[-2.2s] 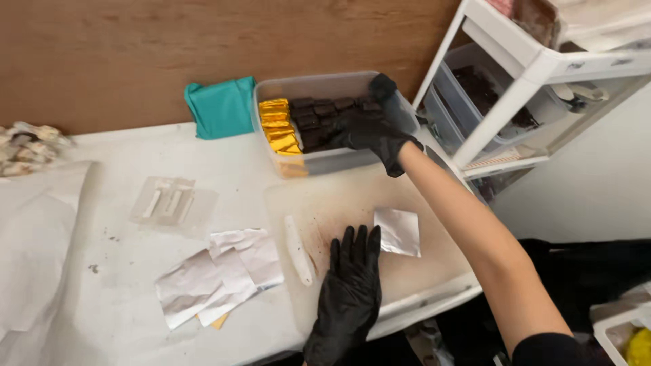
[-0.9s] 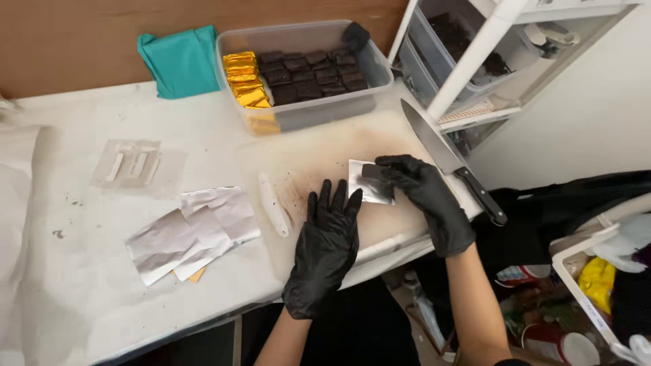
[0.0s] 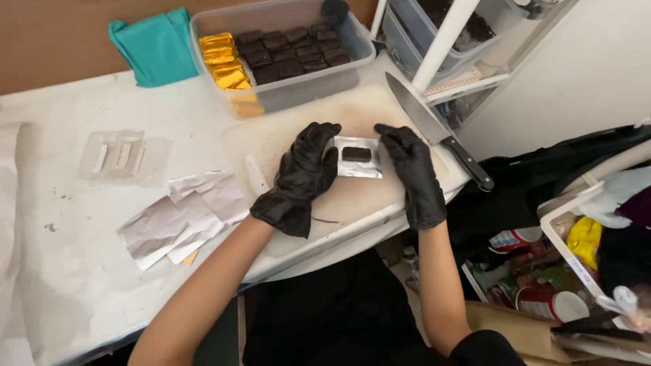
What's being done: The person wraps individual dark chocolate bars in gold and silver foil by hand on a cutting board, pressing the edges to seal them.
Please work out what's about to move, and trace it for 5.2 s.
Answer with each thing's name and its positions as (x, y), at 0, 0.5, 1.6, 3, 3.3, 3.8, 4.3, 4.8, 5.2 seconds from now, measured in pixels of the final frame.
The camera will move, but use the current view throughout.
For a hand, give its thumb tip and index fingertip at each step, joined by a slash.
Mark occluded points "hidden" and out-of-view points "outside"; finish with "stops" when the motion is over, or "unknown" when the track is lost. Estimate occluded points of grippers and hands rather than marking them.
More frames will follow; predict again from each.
left hand: (336, 148)/(337, 124) (345, 148)/(341, 130) (354, 163)/(355, 144) (364, 166)/(353, 151) (365, 163)/(358, 121) (356, 166)/(357, 145) (358, 158)/(360, 143) stops
right hand: (378, 136)/(376, 127) (369, 149)/(373, 129) (368, 152)/(384, 137) (373, 150)/(373, 132) (369, 156)/(368, 135) (364, 169)/(365, 150) (371, 167)/(365, 159) (373, 158)/(370, 143) (366, 163)/(369, 146)

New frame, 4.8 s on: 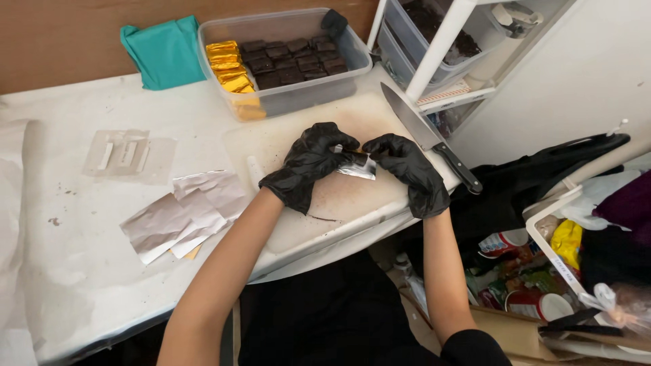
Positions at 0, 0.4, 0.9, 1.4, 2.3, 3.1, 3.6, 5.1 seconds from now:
gold and silver foil wrapper: (357, 165) (357, 162) (355, 159) (357, 158) (357, 160) (357, 162) (356, 157) (354, 152)
right hand: (369, 157)/(367, 144) (363, 161)/(366, 146) (355, 163)/(363, 140) (361, 156)/(365, 142) (369, 146)/(370, 136) (356, 158)/(369, 147) (350, 160)/(363, 149) (353, 151)/(369, 140)

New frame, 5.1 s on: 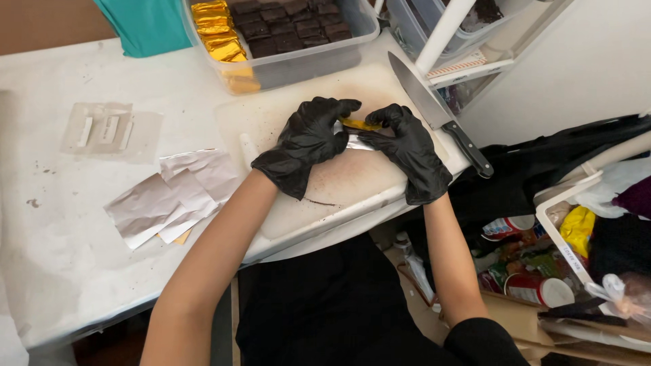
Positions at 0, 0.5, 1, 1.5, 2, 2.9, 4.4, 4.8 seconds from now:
gold and silver foil wrapper: (357, 131) (356, 132) (358, 135) (356, 136) (361, 135) (356, 140) (367, 123) (365, 130)
left hand: (355, 131)/(351, 106) (348, 130)/(355, 114) (361, 119)/(359, 110) (356, 127)/(357, 117) (352, 133)/(355, 123) (353, 136)/(351, 130) (358, 133)/(355, 129) (359, 135)/(362, 127)
right hand: (355, 131)/(374, 118) (342, 134)/(368, 120) (347, 133)/(367, 115) (361, 134)/(368, 115) (364, 126)/(379, 102) (367, 133)/(365, 118) (374, 136)/(374, 124) (368, 137)/(363, 120)

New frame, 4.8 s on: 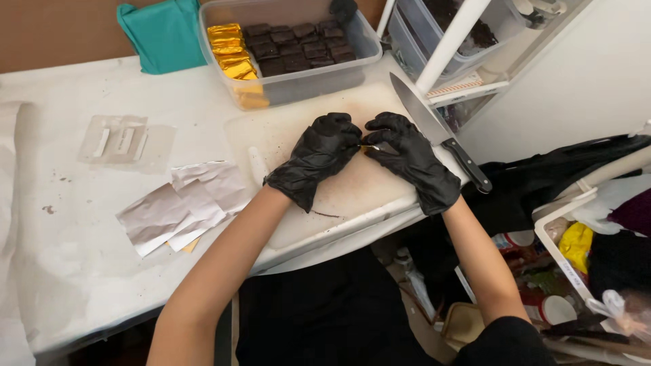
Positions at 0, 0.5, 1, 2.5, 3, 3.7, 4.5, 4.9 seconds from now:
left hand: (359, 152)/(362, 145) (357, 137)/(352, 133) (346, 124)/(347, 106) (358, 159)/(362, 137) stops
right hand: (368, 154)/(363, 138) (370, 146)/(372, 137) (365, 143)/(369, 137) (369, 160)/(374, 150) (366, 167)/(379, 153) (362, 158)/(377, 151) (356, 157)/(369, 161) (367, 167)/(374, 164)

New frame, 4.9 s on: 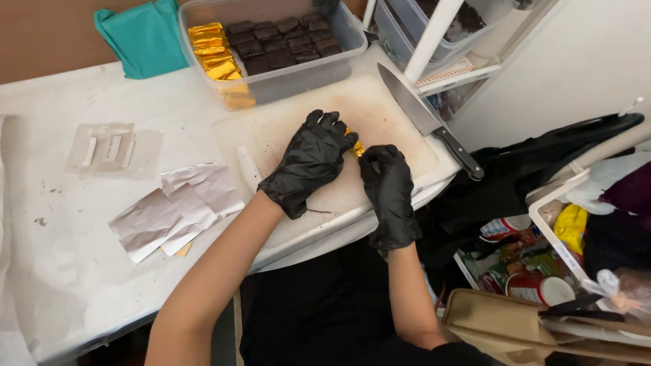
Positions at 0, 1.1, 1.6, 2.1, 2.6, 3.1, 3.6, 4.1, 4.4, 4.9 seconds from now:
gold and silver foil wrapper: (356, 145) (354, 145) (353, 144) (351, 143) (350, 144) (351, 144) (352, 130) (355, 123) (353, 128) (354, 129)
left hand: (353, 149)/(354, 125) (348, 150)/(357, 132) (339, 141)/(343, 144) (345, 143)/(348, 137) (348, 146)/(351, 133) (348, 152)/(346, 140) (352, 126)/(345, 118) (351, 128)/(349, 134) (359, 125)/(342, 94) (356, 125)/(349, 115)
right hand: (358, 157)/(365, 153) (357, 145)/(364, 139) (365, 151)/(369, 151) (351, 152)/(359, 142) (351, 147)/(360, 139) (350, 147)/(362, 143) (349, 135)/(355, 121) (346, 134)/(354, 122) (347, 131)/(354, 121) (345, 137)/(349, 124)

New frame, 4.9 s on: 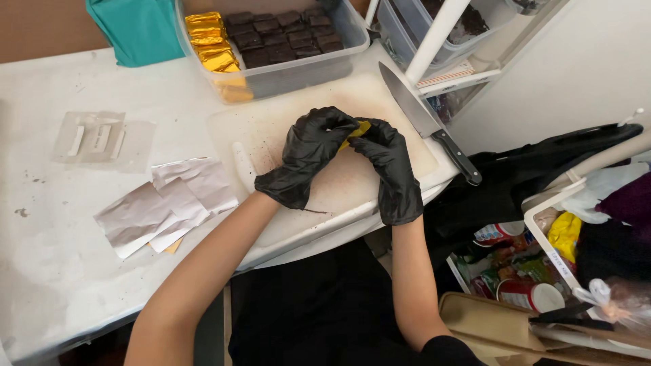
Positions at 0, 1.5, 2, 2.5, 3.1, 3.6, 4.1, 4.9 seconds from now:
gold and silver foil wrapper: (357, 131) (361, 129) (356, 113) (362, 116) (355, 120) (346, 149) (353, 153) (355, 157)
left hand: (359, 127)/(353, 117) (360, 133)/(356, 112) (356, 137)/(356, 115) (358, 133)/(362, 115) (343, 118)/(341, 93) (343, 137)/(345, 125) (347, 147)/(343, 133) (354, 170)/(345, 155)
right hand: (348, 139)/(352, 126) (362, 134)/(367, 122) (360, 133)/(365, 122) (357, 135)/(371, 107) (361, 127)/(371, 113) (349, 140)/(347, 129) (368, 153)/(366, 136) (358, 158)/(363, 144)

